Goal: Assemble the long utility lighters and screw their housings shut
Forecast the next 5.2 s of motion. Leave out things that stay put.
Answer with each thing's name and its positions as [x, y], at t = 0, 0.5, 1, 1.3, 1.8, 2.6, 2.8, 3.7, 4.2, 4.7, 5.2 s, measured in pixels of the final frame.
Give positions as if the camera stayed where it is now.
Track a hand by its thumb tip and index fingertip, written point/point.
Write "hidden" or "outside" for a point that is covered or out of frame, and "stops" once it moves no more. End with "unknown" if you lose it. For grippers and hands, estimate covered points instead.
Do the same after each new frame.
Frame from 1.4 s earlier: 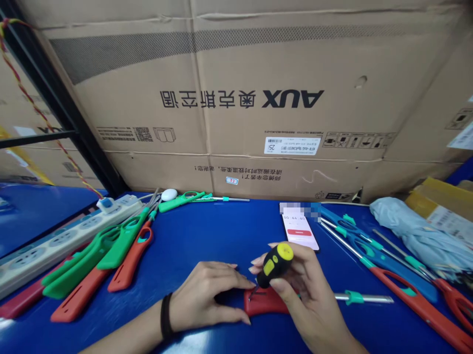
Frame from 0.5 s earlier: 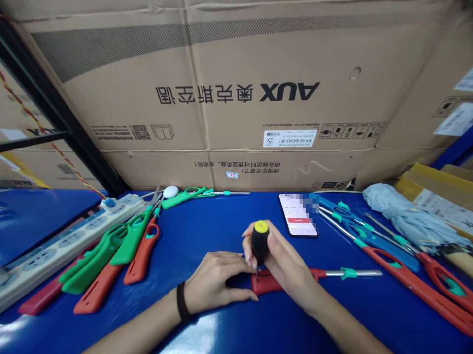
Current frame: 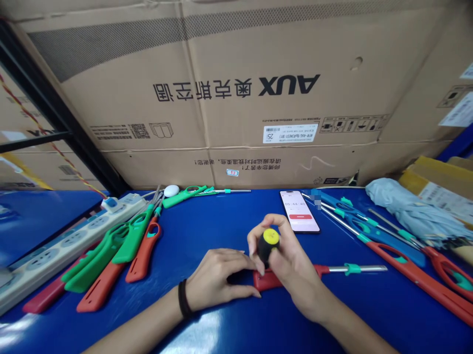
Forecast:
black and yellow screwdriver: [268, 247] [271, 248] [278, 254] [272, 257] [269, 253] [275, 247] [265, 255] [271, 247] [266, 247] [273, 241] [270, 255]
left hand: [264, 298]/[259, 275] [264, 298]/[261, 275] [263, 295]/[262, 277] [263, 292]/[258, 279] [264, 295]/[257, 279] [265, 296]/[261, 276] [263, 291]/[255, 280] [264, 293]/[260, 274] [263, 294]/[259, 275] [262, 293]/[260, 271] [258, 286]/[249, 277]
right hand: [273, 241]/[259, 231] [281, 238]/[263, 243] [275, 252]/[262, 243] [269, 261]/[262, 248] [279, 246]/[252, 249] [284, 238]/[255, 242] [272, 253]/[256, 245] [283, 239]/[255, 241] [276, 243]/[256, 239] [286, 228]/[254, 232] [264, 275]/[268, 247]

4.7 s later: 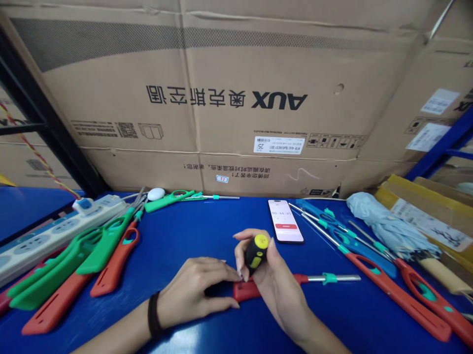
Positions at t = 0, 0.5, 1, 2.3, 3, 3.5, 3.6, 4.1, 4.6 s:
black and yellow screwdriver: [256, 252] [251, 267] [245, 265] [250, 263] [251, 245] [247, 252] [243, 255] [239, 258] [247, 268]
left hand: [243, 308]/[243, 284] [240, 300]/[231, 290] [239, 296]/[236, 285] [236, 297]/[233, 285] [236, 298]/[240, 281] [235, 299]/[237, 279] [235, 300]/[236, 280] [234, 297]/[236, 279] [234, 296]/[229, 287]
right hand: [269, 239]/[238, 243] [243, 289]/[250, 259] [251, 270]/[236, 254] [260, 256]/[237, 258] [262, 232]/[240, 242] [257, 238]/[235, 243] [253, 241]/[230, 248] [247, 253]/[230, 253] [251, 263]/[231, 257]

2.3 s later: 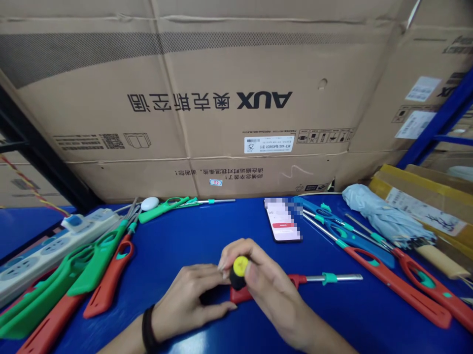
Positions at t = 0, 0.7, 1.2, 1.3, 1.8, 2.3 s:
black and yellow screwdriver: [239, 272] [241, 253] [237, 260] [233, 263] [229, 267] [236, 278]
right hand: [249, 264]/[226, 268] [252, 237]/[230, 250] [247, 245]/[225, 251] [243, 248]/[220, 257] [236, 262]/[221, 263] [239, 273]/[220, 267]

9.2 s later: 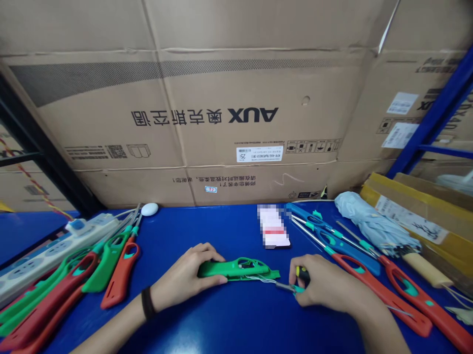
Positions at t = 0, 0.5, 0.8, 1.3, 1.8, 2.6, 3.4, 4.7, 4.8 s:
black and yellow screwdriver: [303, 274] [303, 282] [304, 271] [299, 270] [280, 270] [265, 281] stops
green utility lighter body: [238, 270] [242, 283] [241, 283] [243, 282] [241, 282] [236, 291] [235, 292] [239, 291] [239, 291]
green lighter housing cover: [236, 265] [222, 251] stops
metal lighter nozzle tube with teal collar: [297, 289] [297, 301] [296, 285] [294, 287] [304, 291] [326, 299] stops
clear lighter fuel tank: hidden [224, 283] [223, 283] [223, 284] [221, 284] [221, 293] [221, 292] [225, 290] [225, 291]
left hand: [226, 277]/[226, 264] [213, 248]/[216, 247] [231, 293]/[235, 274] [230, 289]/[236, 271] [228, 290]/[234, 272] [230, 304]/[235, 280] [231, 305]/[230, 287] [229, 297]/[237, 284] [228, 297]/[238, 284]
right hand: [306, 297]/[292, 287] [307, 310]/[293, 302] [305, 292]/[291, 285] [285, 290]/[282, 275] [266, 277]/[265, 280] [250, 292]/[252, 289] [249, 285]/[247, 285] [250, 307]/[251, 291] [252, 304]/[252, 292]

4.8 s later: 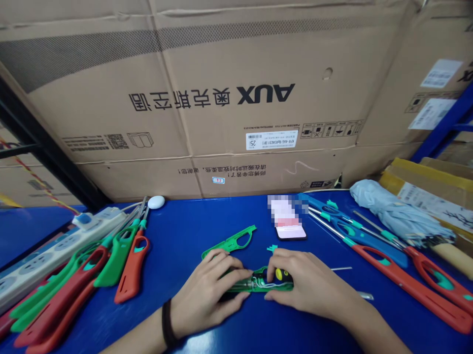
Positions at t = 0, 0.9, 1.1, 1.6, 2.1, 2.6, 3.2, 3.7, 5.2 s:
black and yellow screwdriver: [283, 274] [285, 274] [283, 273] [284, 275] [280, 282] [284, 279] [289, 280] [291, 283] [284, 285]
clear lighter fuel tank: [241, 284] [227, 268] [223, 269] [226, 267] [229, 265] stops
left hand: [246, 290]/[255, 277] [236, 271]/[243, 258] [230, 265]/[240, 255] [239, 281]/[242, 279] [236, 282]/[236, 284] [240, 277]/[246, 277] [240, 287]/[253, 291] stops
right hand: [270, 297]/[270, 285] [267, 277]/[266, 280] [266, 291]/[267, 281] [269, 292]/[268, 282] [268, 296]/[266, 291] [271, 296]/[269, 289] [274, 288]/[267, 290] [275, 287]/[267, 289] [271, 285]/[267, 290]

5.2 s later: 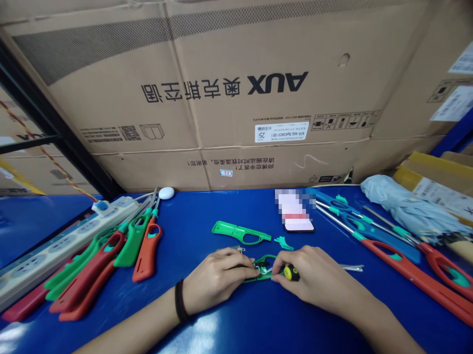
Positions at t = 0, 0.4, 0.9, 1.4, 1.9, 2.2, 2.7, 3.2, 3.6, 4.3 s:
green utility lighter body: [260, 271] [260, 272] [261, 272] [256, 271] [256, 276] [258, 279] stops
clear lighter fuel tank: [238, 250] [238, 250] [238, 250] [234, 249] [235, 251] [249, 264] stops
left hand: [248, 273]/[261, 276] [250, 275]/[263, 272] [254, 272]/[264, 272] [228, 242]/[237, 242] [240, 255]/[240, 248] [251, 269]/[255, 263] stops

